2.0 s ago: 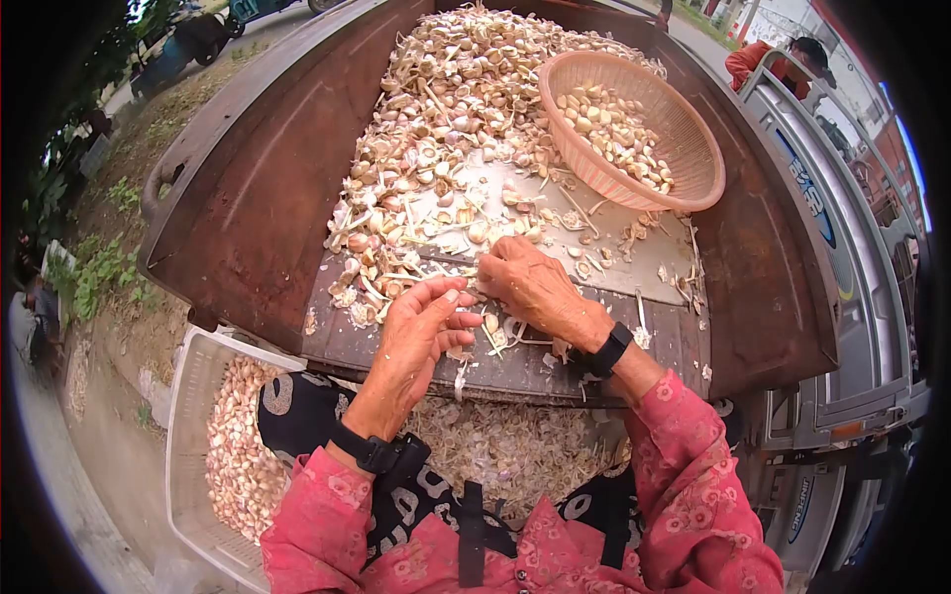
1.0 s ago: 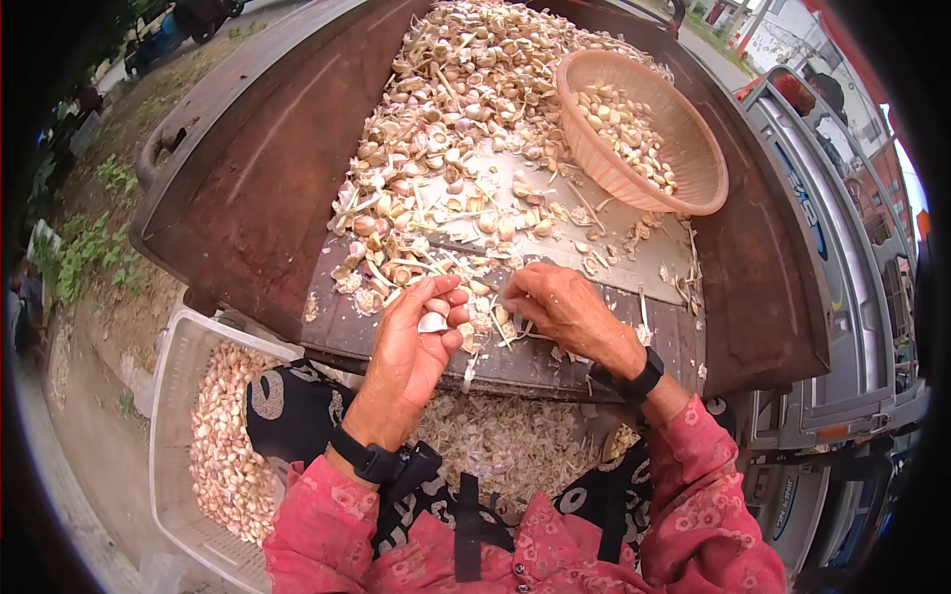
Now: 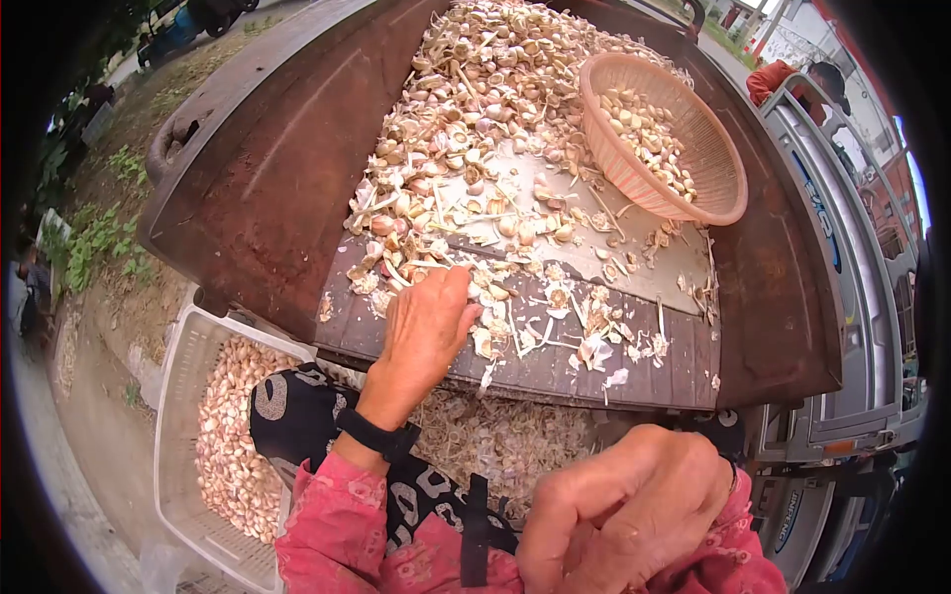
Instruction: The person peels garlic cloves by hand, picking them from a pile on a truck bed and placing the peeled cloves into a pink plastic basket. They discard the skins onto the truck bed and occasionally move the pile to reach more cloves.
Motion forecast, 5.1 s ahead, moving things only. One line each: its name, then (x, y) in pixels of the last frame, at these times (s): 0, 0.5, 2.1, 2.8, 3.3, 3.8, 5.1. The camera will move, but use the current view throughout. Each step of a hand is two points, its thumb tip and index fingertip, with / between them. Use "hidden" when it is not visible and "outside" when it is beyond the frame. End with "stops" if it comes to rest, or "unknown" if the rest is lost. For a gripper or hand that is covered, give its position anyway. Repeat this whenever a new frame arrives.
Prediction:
handful of garlic cloves: hidden hidden hidden (491, 340) (518, 350) hidden (526, 351)
garlic piece with papery skin: hidden hidden hidden (557, 230) (574, 335) hidden hidden
left hand: (473, 305)/(465, 286) (475, 288)/(468, 290) outside (495, 296)/(503, 308) (558, 343)/(552, 326) unknown
right hand: outside outside (584, 306)/(563, 304) (565, 223)/(578, 230) (580, 343)/(567, 331) unknown

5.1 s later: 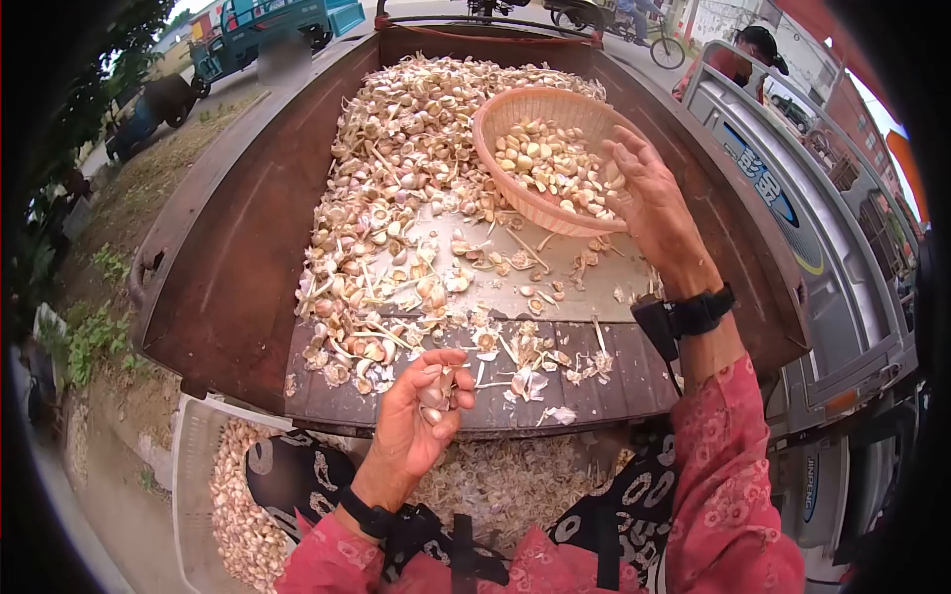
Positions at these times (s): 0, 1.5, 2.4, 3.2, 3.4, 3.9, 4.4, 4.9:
handful of garlic cloves: (437, 396) hidden (399, 389) (411, 439) (411, 452) (412, 492) (414, 436) (417, 403)
purple-skinned garlic piece: hidden hidden (451, 281) (443, 414) (447, 429) (461, 475) (453, 378) (452, 379)
left hand: (429, 365)/(452, 360) (422, 360)/(426, 356) (403, 360)/(417, 352) (447, 429)/(442, 397) outside (466, 489)/(466, 460) (445, 384)/(454, 370) (444, 387)/(452, 371)

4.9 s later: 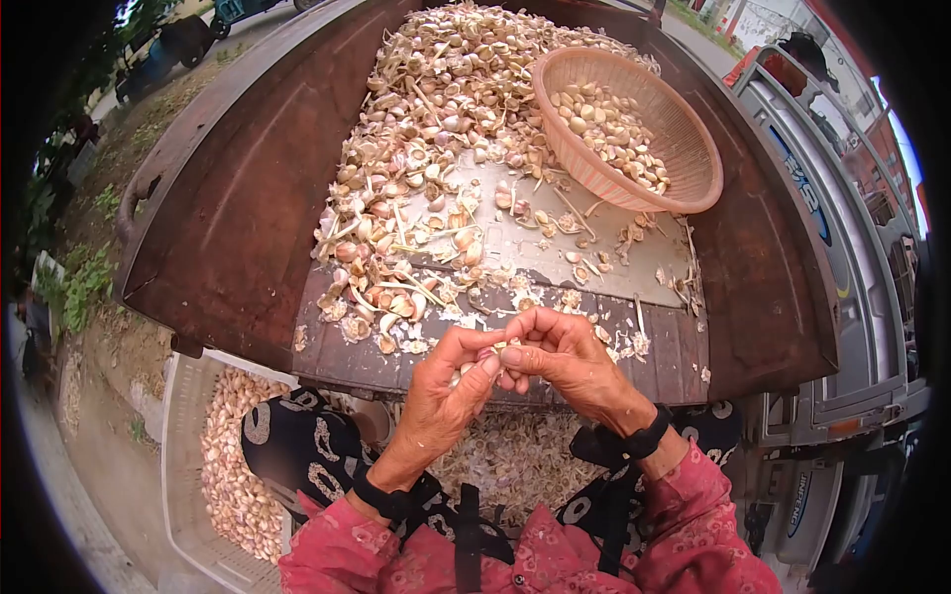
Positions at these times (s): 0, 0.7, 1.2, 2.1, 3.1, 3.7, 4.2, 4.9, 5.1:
handful of garlic cloves: (459, 374) (444, 352) (434, 345) (430, 328) (459, 363) (191, 444) hidden hidden hidden
left hand: (495, 358)/(503, 340) (431, 313)/(448, 312) (420, 302)/(443, 300) (410, 293)/(439, 288) (451, 316)/(456, 318) (183, 455)/(183, 435) (263, 415)/(263, 389) (491, 344)/(497, 333) (467, 318)/(476, 314)
right hand: (511, 348)/(503, 343) (580, 161)/(582, 146) (488, 254)/(491, 254) (450, 221)/(455, 209) (485, 334)/(484, 312) (506, 205)/(508, 197) (490, 234)/(485, 221) (505, 352)/(509, 334) (507, 332)/(500, 321)

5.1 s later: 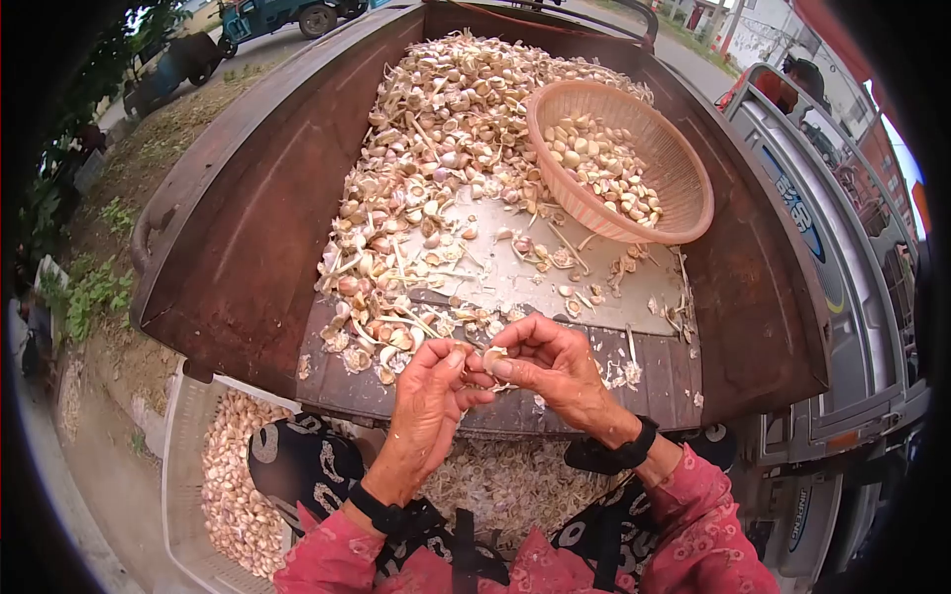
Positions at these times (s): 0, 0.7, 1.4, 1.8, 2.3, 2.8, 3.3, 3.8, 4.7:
garlic piece with white skin: hidden (508, 275) (478, 364) (476, 357) (482, 366) (520, 394) (521, 411) (532, 397) hidden
left hand: (460, 353)/(469, 349) (450, 340)/(452, 329) (464, 353)/(477, 350) (463, 356)/(474, 341) (452, 358)/(475, 350) outside outside outside (498, 339)/(506, 333)
right hand: (497, 366)/(491, 356) (516, 278)/(510, 267) (487, 347)/(477, 342) (482, 369)/(482, 345) (491, 381)/(483, 366) (524, 396)/(506, 381) (529, 415)/(516, 402) (541, 404)/(528, 393) (602, 299)/(600, 285)

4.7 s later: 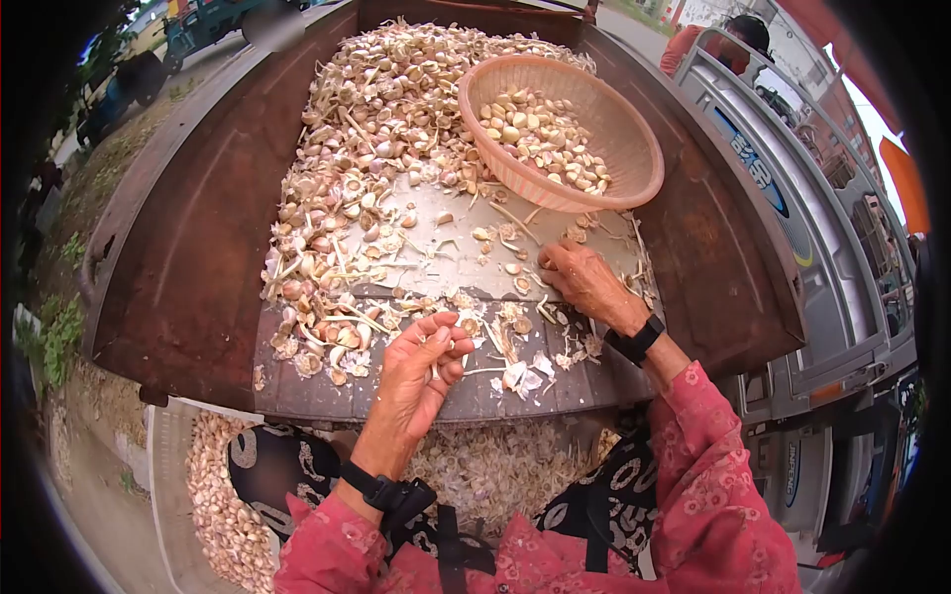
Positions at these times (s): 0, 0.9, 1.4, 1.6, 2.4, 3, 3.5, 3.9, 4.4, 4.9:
handful of garlic cloves: hidden (437, 357) (431, 354) (433, 348) (396, 345) (370, 339) (359, 349) (373, 386) (373, 409) (335, 393)
left hand: (442, 326)/(451, 319) (433, 316)/(460, 315) (422, 311)/(448, 312) (417, 306)/(446, 306) (380, 308)/(409, 299) (351, 306)/(377, 296) (342, 313)/(363, 309) (359, 345)/(386, 344) (353, 365)/(387, 366) (320, 356)/(338, 348)
right hand: (552, 273)/(549, 258) (537, 286)/(546, 277) (507, 265)/(514, 260) (468, 262)/(471, 258) (437, 223)/(434, 218) (388, 230)/(394, 234) (373, 237)/(364, 231) outside (378, 575)/(349, 564) (347, 309)/(338, 302)

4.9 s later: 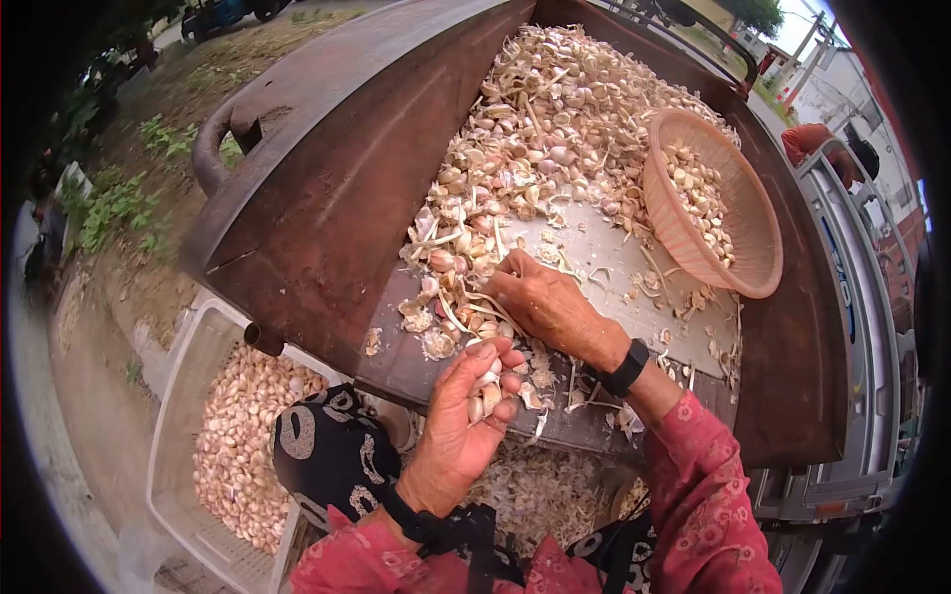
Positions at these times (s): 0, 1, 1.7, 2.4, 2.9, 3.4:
handful of garlic cloves: (484, 392) hidden (235, 557) hidden hidden hidden
right hand: (505, 304)/(496, 293) outside (342, 576)/(292, 551) (493, 385)/(491, 370) (543, 432)/(521, 430) (550, 341)/(551, 323)

